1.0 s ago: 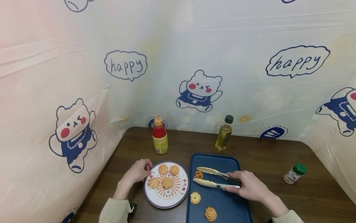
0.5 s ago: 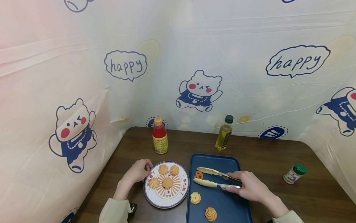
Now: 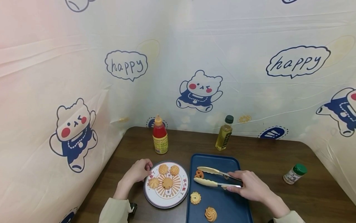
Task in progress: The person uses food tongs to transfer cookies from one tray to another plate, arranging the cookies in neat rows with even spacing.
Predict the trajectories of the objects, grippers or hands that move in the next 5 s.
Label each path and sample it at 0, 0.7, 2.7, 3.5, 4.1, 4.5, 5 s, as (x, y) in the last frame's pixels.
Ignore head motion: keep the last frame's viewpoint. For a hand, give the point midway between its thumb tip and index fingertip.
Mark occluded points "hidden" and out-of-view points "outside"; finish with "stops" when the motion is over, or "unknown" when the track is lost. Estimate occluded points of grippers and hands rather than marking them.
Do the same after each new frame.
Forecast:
metal tongs with cream tips: (218, 178) (213, 177) (197, 181) (198, 181) (209, 181) (218, 187) (232, 202)
dark brown pretzel-shaped cookie: (199, 174) (193, 173) (180, 181) stops
right hand: (222, 181) (216, 180) (201, 183) (203, 183) (212, 184) (221, 189) (236, 204)

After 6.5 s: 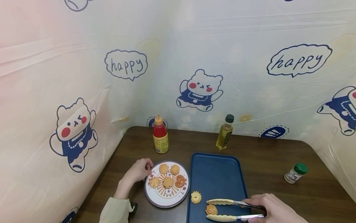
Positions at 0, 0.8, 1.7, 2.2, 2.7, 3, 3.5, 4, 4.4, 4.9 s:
metal tongs with cream tips: (236, 210) (234, 206) (220, 192) (208, 186) (198, 185) (191, 187) (183, 191) (179, 192) stops
golden swirl cookie: (211, 211) (210, 206) (196, 192) (185, 186) (176, 187) (170, 190) (163, 194) (160, 195) stops
right hand: (239, 211) (238, 208) (223, 194) (211, 187) (200, 186) (194, 188) (185, 191) (181, 191) stops

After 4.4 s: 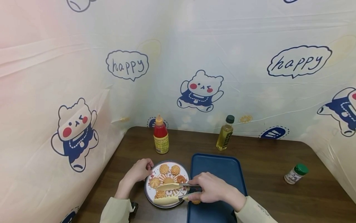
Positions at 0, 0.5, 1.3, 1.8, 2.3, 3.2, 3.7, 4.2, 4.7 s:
metal tongs with cream tips: (179, 191) (178, 191) (195, 184) (210, 187) (219, 195) (219, 199) (219, 199) (220, 196) (212, 192)
pale yellow scalloped ring cookie: (196, 201) (196, 201) (196, 201) (196, 201) (196, 201) (197, 198) (197, 198) (196, 195) (188, 191)
right hand: (181, 192) (181, 191) (198, 185) (214, 189) (223, 197) (223, 201) (223, 201) (224, 199) (216, 194)

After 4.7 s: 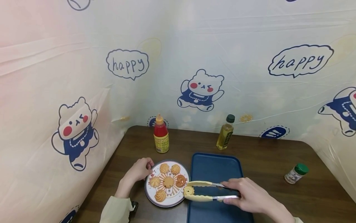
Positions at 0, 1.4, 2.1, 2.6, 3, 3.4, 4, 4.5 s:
metal tongs with cream tips: (212, 191) (196, 192) (195, 191) (197, 187) (209, 174) (229, 165) (259, 164) hidden
pale yellow scalloped ring cookie: (189, 191) (175, 195) stops
right hand: (216, 194) (198, 193) (198, 192) (200, 188) (214, 177) (231, 170) (258, 171) unknown

